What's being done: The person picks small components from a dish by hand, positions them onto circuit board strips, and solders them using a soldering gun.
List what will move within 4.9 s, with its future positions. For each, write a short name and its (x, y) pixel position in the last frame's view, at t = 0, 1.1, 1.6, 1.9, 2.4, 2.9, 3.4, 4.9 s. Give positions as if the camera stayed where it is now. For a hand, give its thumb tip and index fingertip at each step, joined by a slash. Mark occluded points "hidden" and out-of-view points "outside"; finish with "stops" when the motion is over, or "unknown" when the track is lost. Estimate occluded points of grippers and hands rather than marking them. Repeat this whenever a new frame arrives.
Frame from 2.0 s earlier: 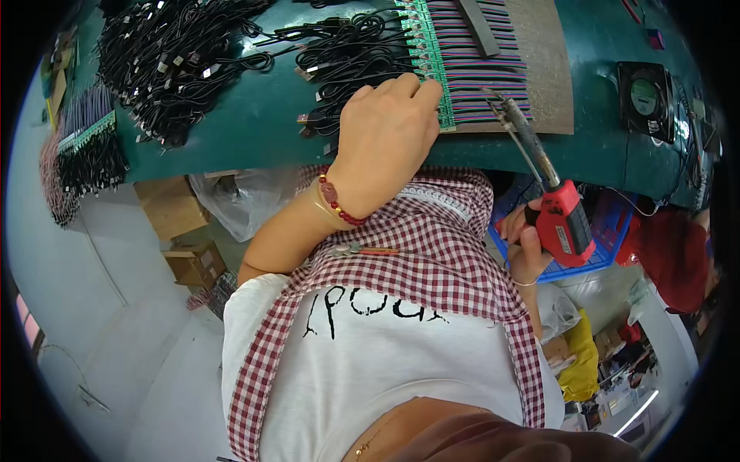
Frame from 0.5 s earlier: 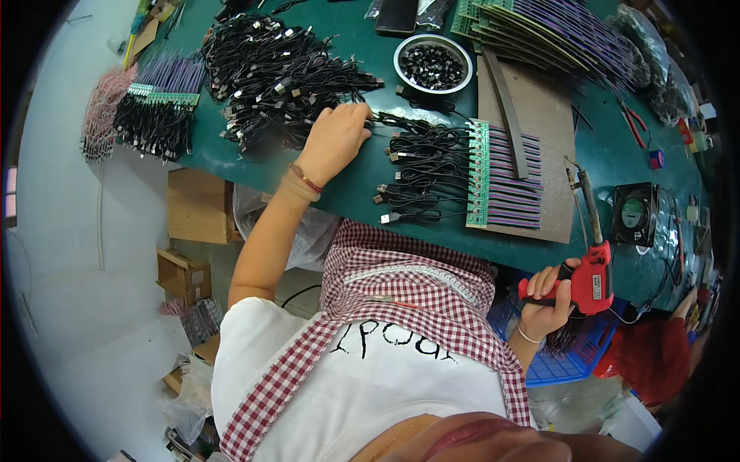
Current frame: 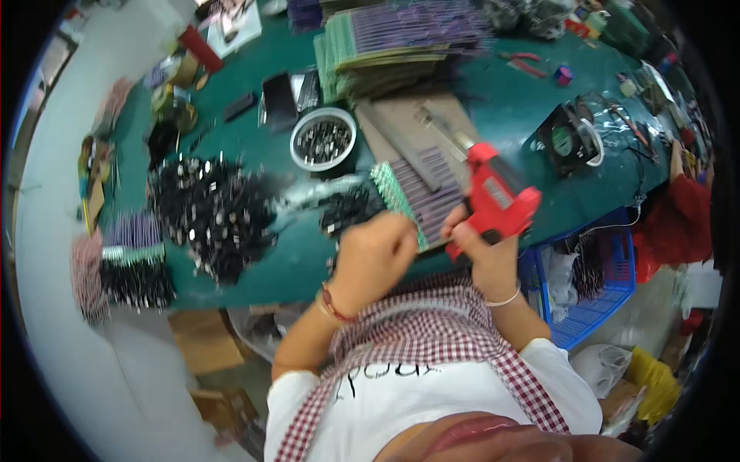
red soldering gun: (495, 196) (517, 238) (556, 244) (515, 227) (487, 207) (495, 213) (483, 209) (525, 302)
black USB cable: (399, 243) (415, 298) (390, 257) (409, 267) (414, 264) (423, 263) (429, 247) (355, 275)
left hand: (408, 234)/(407, 233) (431, 290)/(426, 290) (405, 255)/(403, 250) (433, 260)/(428, 256) (433, 255)/(430, 256) (441, 260)/(437, 257) (428, 253)/(423, 248) (421, 246)/(417, 242)
right hand: (460, 226)/(471, 196) (486, 279)/(492, 249) (530, 264)/(527, 239) (476, 259)/(485, 227) (451, 243)/(452, 231) (457, 246)/(456, 235) (444, 243)/(453, 215) (496, 323)/(500, 311)

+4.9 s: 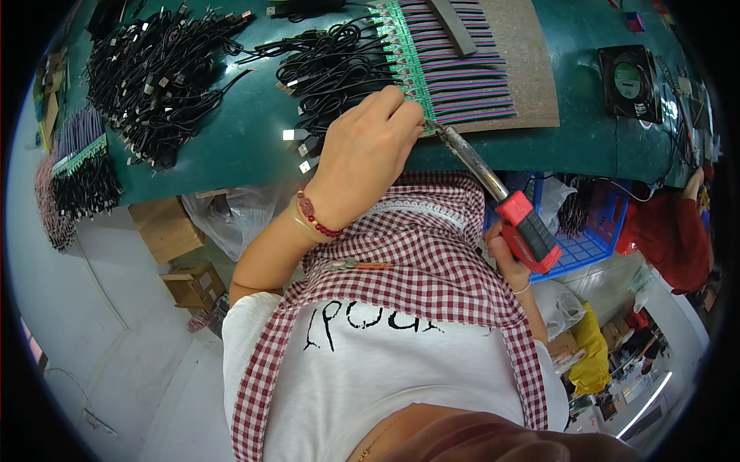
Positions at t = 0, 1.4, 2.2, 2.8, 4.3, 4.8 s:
red soldering gun: (524, 229) (522, 228) (546, 233) (677, 256) (552, 75) (553, 58)
flat gray metal bar: (452, 23) (452, 23) (452, 23) (452, 23) (452, 23) outside
black USB cable: (314, 162) (313, 158) (304, 150) (297, 142) (328, 147) (338, 145)
right hand: (486, 242)/(493, 229) (488, 240)/(493, 226) (509, 243)/(516, 212) (667, 241)/(671, 220) (522, 86)/(519, 47) (524, 68)/(517, 32)

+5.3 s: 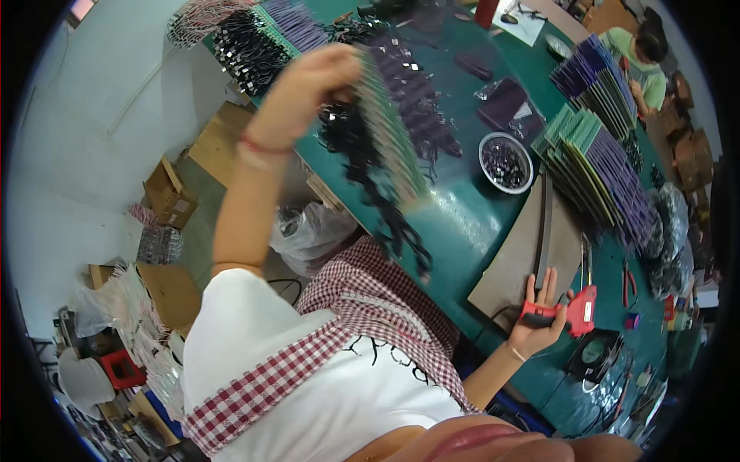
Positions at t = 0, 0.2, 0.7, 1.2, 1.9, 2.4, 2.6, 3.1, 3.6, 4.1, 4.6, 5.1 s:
red soldering gun: (578, 310) (579, 312) (575, 327) (567, 317) (584, 371) (585, 347) (585, 337) (591, 320) (591, 326) (589, 332) (590, 337) (587, 340)
green circuit board strip with purple wires and black cables: (387, 129) (248, 27) (282, 38) (308, 45) stops
left hand: (358, 63)/(365, 70) (216, 13)/(221, 12) (274, 18)/(263, 14) (267, 21)/(260, 13) (452, 458)/(416, 449) (446, 453)/(432, 436) (447, 437)/(441, 416) (446, 433)/(439, 417) (439, 441)/(431, 425) (441, 444)/(435, 424) (445, 449)/(439, 434) (449, 451)/(439, 438)
right hand: (565, 307)/(571, 288) (564, 307)/(571, 289) (560, 323)/(571, 306) (547, 311)/(560, 300) (558, 377)/(576, 352) (559, 357)/(575, 332) (557, 349)/(572, 320) (563, 335)/(574, 303) (562, 340)/(573, 309) (560, 345)/(572, 316) (562, 348)/(574, 321) (559, 353)/(570, 325)

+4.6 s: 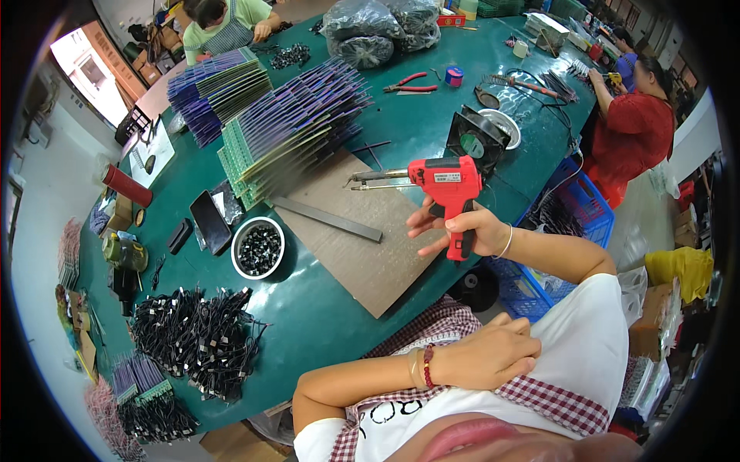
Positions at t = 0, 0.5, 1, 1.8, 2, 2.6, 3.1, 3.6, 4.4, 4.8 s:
red soldering gun: (447, 182) (451, 185) (464, 179) (454, 179) (463, 181) (472, 194) (483, 196) (497, 198) (518, 186) (466, 204)
green circuit board strip with purple wires: (237, 146) (237, 146) (237, 146) (237, 146) (237, 146) (237, 146) (242, 146) (235, 136) (343, 287) (345, 299)
left hand: (531, 364)/(514, 365) (533, 365)/(517, 368) (517, 374)/(528, 361) (550, 351)/(550, 341) (529, 342)/(532, 333) (465, 306)/(473, 281) (248, 149)/(230, 156) (243, 140)/(230, 156) (353, 298)/(356, 299) (320, 221)/(327, 211)
right hand: (450, 226)/(424, 204) (456, 228)/(428, 208) (467, 221)/(443, 200) (458, 219)/(434, 198) (463, 219)/(438, 197) (470, 225)/(447, 203) (479, 216)/(460, 202) (493, 221)/(475, 203) (527, 210)/(499, 183) (464, 224)/(446, 205)

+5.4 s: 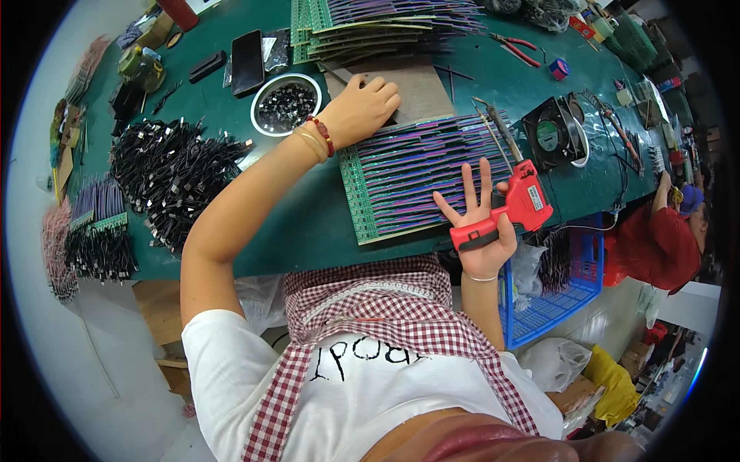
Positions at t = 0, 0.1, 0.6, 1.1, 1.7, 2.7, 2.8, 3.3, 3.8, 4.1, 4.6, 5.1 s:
red soldering gun: (525, 199) (526, 204) (525, 204) (521, 183) (481, 133) (474, 136) (474, 136) (472, 139) (471, 136) (472, 137) (481, 134) (518, 140)
flat gray metal bar: (362, 92) (362, 94) (376, 79) (363, 109) stops
left hand: (382, 111)/(391, 104) (383, 110)/(391, 104) (379, 83)/(390, 74) (367, 121)/(382, 112) (360, 175)/(354, 172) (355, 168)/(354, 165) (355, 166)/(353, 164) (354, 169)/(353, 166) (355, 170)/(356, 164) (356, 173)/(358, 165) (343, 167)/(342, 165) (293, 109)/(288, 108)
right hand: (505, 217)/(505, 186) (505, 220)/(505, 189) (504, 218)/(505, 189) (505, 199)/(502, 172) (460, 149)/(452, 124) (456, 149)/(446, 126) (456, 149)/(446, 126) (456, 154)/(447, 129) (454, 156)/(446, 129) (454, 157)/(445, 128) (469, 156)/(456, 126) (508, 171)/(492, 137)

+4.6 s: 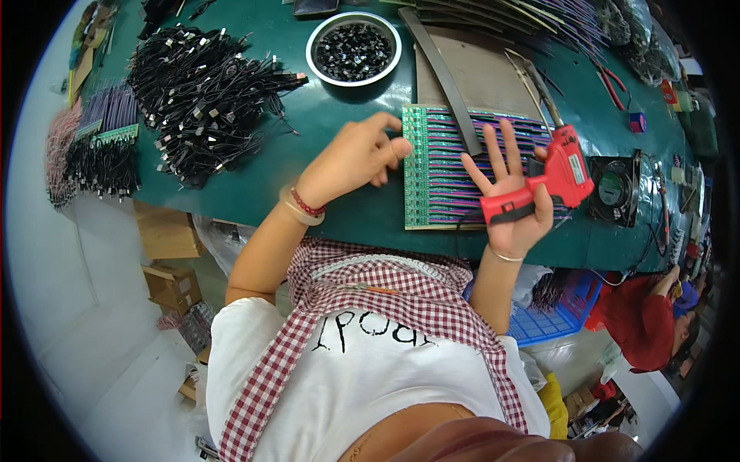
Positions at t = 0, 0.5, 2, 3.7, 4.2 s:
red soldering gun: (567, 169) (597, 194) (546, 191) (511, 210) (514, 206)
left hand: (404, 137)/(402, 131) (360, 49)/(353, 46) (403, 120)/(398, 127) stops
right hand: (547, 186)/(543, 145) (576, 221)/(573, 176) (521, 208)/(514, 182) (477, 228)/(480, 215) (479, 226)/(484, 203)

